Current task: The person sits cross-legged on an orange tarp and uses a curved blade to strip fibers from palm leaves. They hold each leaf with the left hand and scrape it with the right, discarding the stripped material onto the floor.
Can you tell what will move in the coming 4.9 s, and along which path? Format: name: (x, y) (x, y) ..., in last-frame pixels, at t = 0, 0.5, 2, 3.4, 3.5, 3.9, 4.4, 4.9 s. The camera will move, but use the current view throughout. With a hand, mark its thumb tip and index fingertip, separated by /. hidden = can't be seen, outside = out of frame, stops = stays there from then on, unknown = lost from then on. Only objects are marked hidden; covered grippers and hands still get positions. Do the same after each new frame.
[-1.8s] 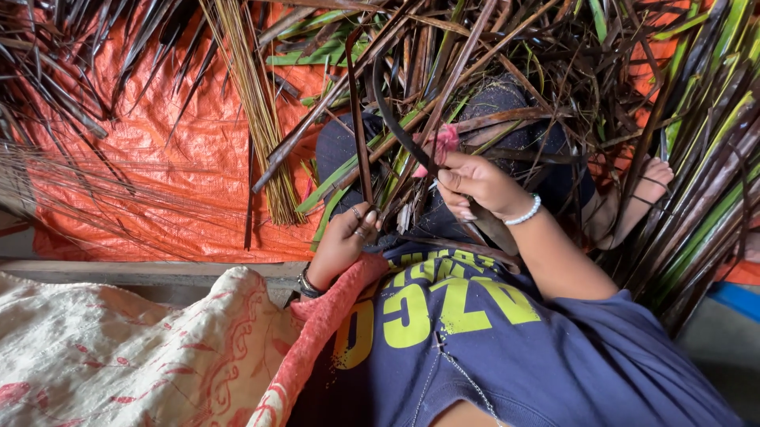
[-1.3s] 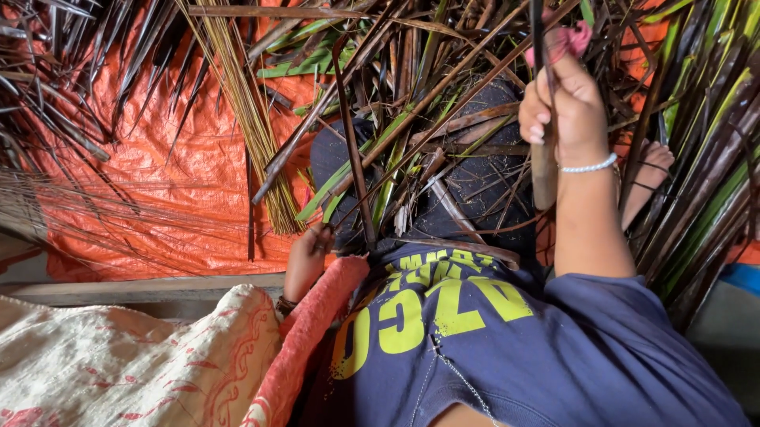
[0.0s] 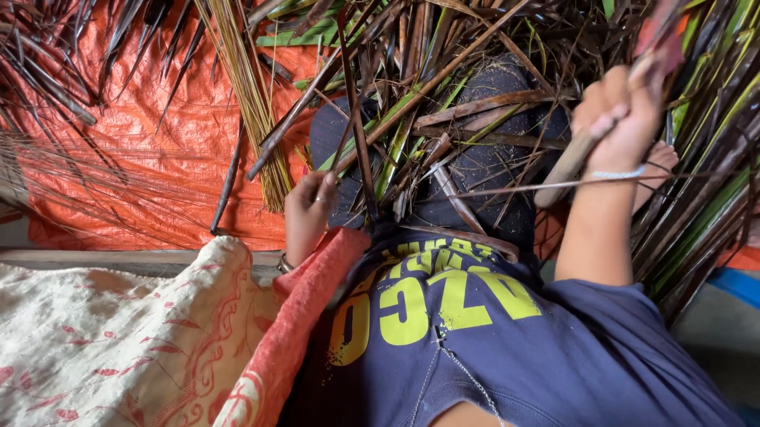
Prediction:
curved knife with wooden handle: (629, 89) (578, 94) (419, 168) (453, 134) (453, 141) (479, 118) (494, 117) (465, 120)
brown palm leaf with thin midrib: (362, 101) (486, 111) (451, 97) (449, 123) (457, 117) (484, 95) (505, 90) (485, 88)
left hand: (336, 180)/(343, 184) (370, 188)/(374, 181) (381, 179)/(390, 170) (369, 208)/(374, 207) (365, 212)/(371, 212) (341, 226)/(322, 194) (385, 193)/(390, 205) (380, 198)/(390, 203)
right hand: (621, 75)/(611, 95) (587, 58)/(577, 97) (426, 171)/(402, 144) (458, 131)/(448, 141) (461, 136)/(455, 149) (486, 118)/(470, 119) (496, 122)/(479, 125) (471, 129)/(460, 134)

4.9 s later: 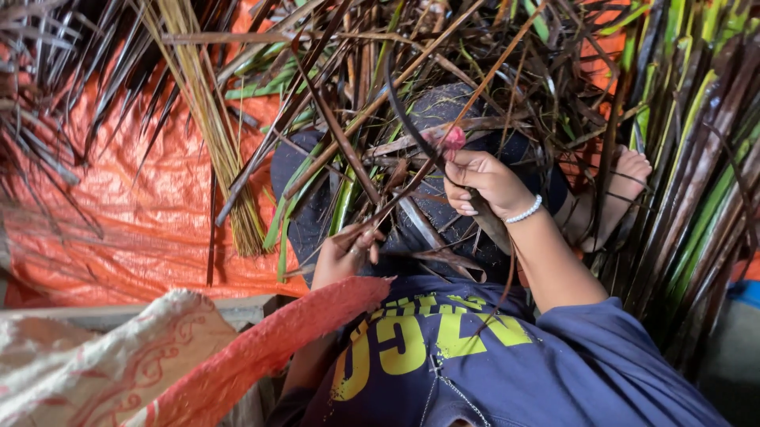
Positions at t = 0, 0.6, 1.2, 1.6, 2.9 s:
curved knife with wooden handle: (439, 160) (523, 104) (501, 102) (481, 140) (519, 96)
brown palm leaf with thin midrib: (451, 133) (465, 129) (485, 114) (487, 121) (513, 101)
cream and pink patterned cloth: (160, 362) (185, 342) (209, 329) (247, 308) (254, 256)
left hand: (372, 234)/(382, 238) (312, 330)/(312, 337) unknown
right hand: (446, 167)/(436, 172) (523, 108)/(517, 99) (506, 106)/(494, 91) (488, 144)/(477, 131) (531, 109)/(514, 75)

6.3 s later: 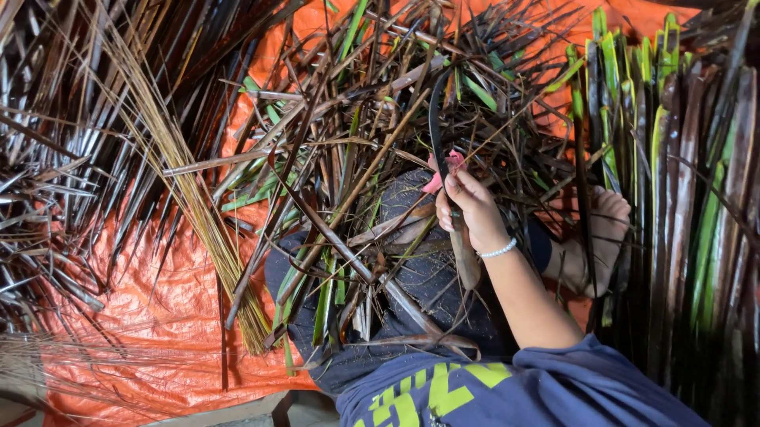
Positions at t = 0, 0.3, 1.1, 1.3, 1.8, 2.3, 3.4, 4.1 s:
curved knife with wooden handle: (445, 178) (455, 171) (508, 141) (539, 130) (446, 174) (421, 197) (458, 173) (449, 184)
brown palm leaf with thin midrib: (451, 172) (453, 173) (474, 163) (476, 165) (421, 219) (425, 163) (389, 176) (380, 153)
right hand: (447, 176)/(437, 182) (456, 167)/(449, 176) (510, 132)/(491, 105) (547, 115)/(525, 98) (450, 176)/(448, 198) (425, 205)/(410, 193) (458, 182)/(453, 158) (450, 192)/(447, 158)

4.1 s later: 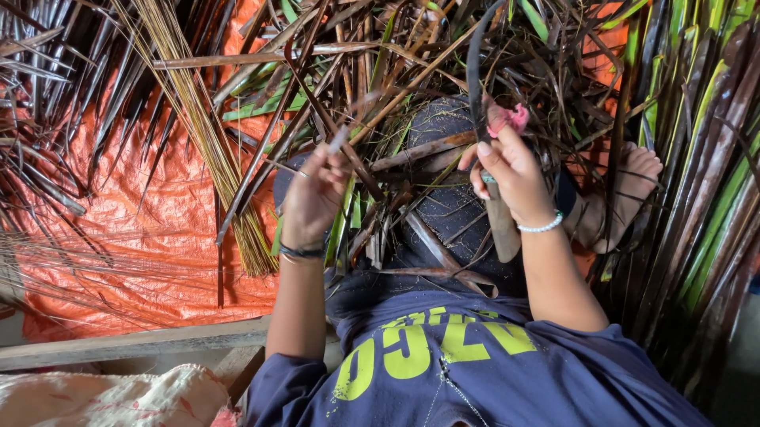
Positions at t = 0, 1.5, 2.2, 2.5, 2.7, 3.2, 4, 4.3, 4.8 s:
curved knife with wooden handle: (482, 136) (507, 113) (527, 119) (633, 104) (533, 130) (486, 170) (539, 145) (477, 160) (439, 172)
brown palm leaf with thin midrib: (410, 89) (469, 146) (438, 115) (387, 114) (354, 108) (360, 80) (376, 81) (367, 85) (363, 97)
left hand: (325, 150)/(334, 151) (420, 241)/(416, 183) (367, 206)/(381, 198) (309, 188)/(317, 190) (338, 186)/(343, 167) (346, 187)/(353, 182) (351, 190)/(353, 185) (348, 192)/(355, 187) (355, 190)/(362, 189)
right hand: (483, 145)/(484, 106) (501, 104)/(507, 73) (523, 99)/(518, 111) (656, 86)/(645, 69) (529, 132)/(547, 104) (492, 149)/(500, 151) (507, 144)/(485, 153) (491, 139)/(487, 180) (432, 193)/(432, 230)

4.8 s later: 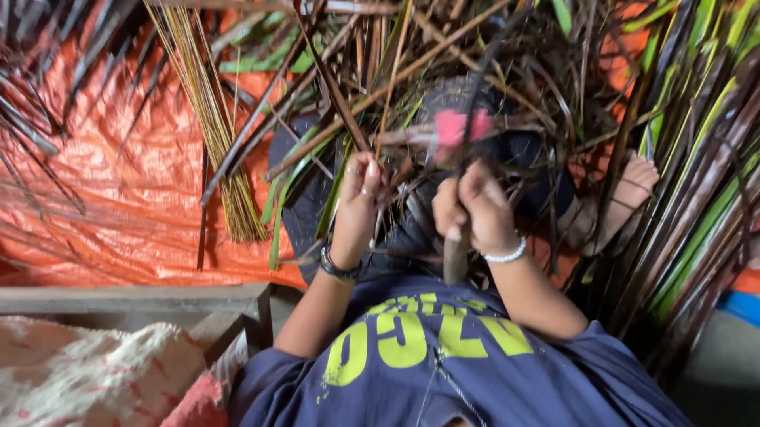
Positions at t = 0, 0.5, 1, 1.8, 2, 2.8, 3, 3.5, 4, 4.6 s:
curved knife with wooden handle: (463, 154) (600, 126) (417, 191) (425, 220) (469, 169) (456, 183) (465, 170) (437, 204) (426, 214) (453, 178)
brown palm leaf with thin midrib: (395, 65) (484, 90) (468, 112) (470, 108) (474, 109) (480, 114) (475, 115) (468, 120) (440, 97) (449, 115)
left hand: (372, 163)/(379, 162) (381, 175)/(391, 185) (396, 183)/(406, 200) (388, 206)/(390, 222) (392, 215)/(392, 227) (390, 214)/(398, 212) (384, 211)/(395, 212) (377, 216)/(388, 233) (368, 225)/(376, 247) (356, 223)/(366, 226)
right hand: (453, 175)/(446, 214) (583, 140)/(596, 106) (426, 184)/(405, 178) (431, 209)/(413, 216) (464, 163)/(469, 176) (455, 173)/(454, 193) (465, 160)/(469, 180) (444, 190)/(447, 202) (437, 196)/(454, 215) (459, 171)/(463, 178)

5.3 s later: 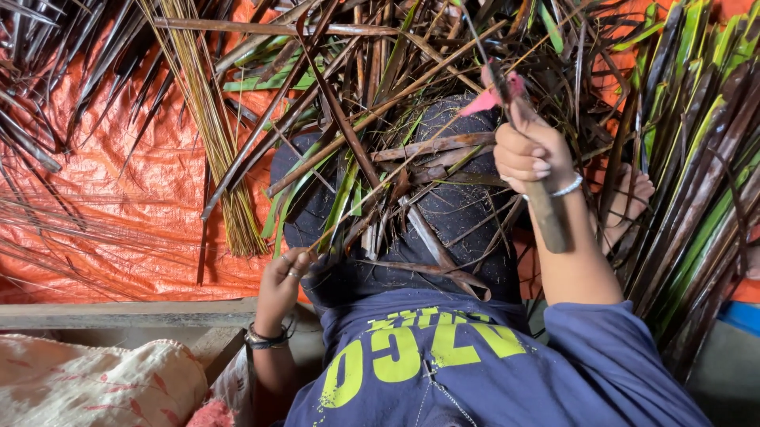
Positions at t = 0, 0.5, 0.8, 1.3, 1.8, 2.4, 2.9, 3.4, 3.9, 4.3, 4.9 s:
curved knife with wooden handle: (508, 113) (423, 226) (459, 188) (496, 161) (425, 236) (420, 254) (423, 224) (491, 156) (493, 157) (436, 199) (466, 191)
brown palm leaf with thin midrib: (427, 142) (445, 121) (452, 128) (442, 156) (412, 183) (413, 175) (410, 192) (428, 192) (429, 180) (428, 178) (446, 171)
left hand: (309, 254)/(320, 256) (381, 219)/(396, 229) (370, 233)/(376, 248) (356, 264)/(353, 264) (354, 254)/(352, 254) (352, 264)/(350, 272) (357, 253)/(368, 267) (345, 270)/(360, 271) (349, 243)/(359, 248) (373, 232)/(379, 227) (370, 244)/(386, 199)
right hand: (504, 98)/(531, 146) (422, 214)/(395, 216) (453, 188)/(455, 200) (482, 155)/(485, 164) (418, 225)/(385, 224) (407, 238)/(400, 246) (422, 212)/(421, 220) (493, 146)/(503, 176) (493, 154)/(483, 141) (437, 193)/(441, 213) (471, 177)/(440, 144)

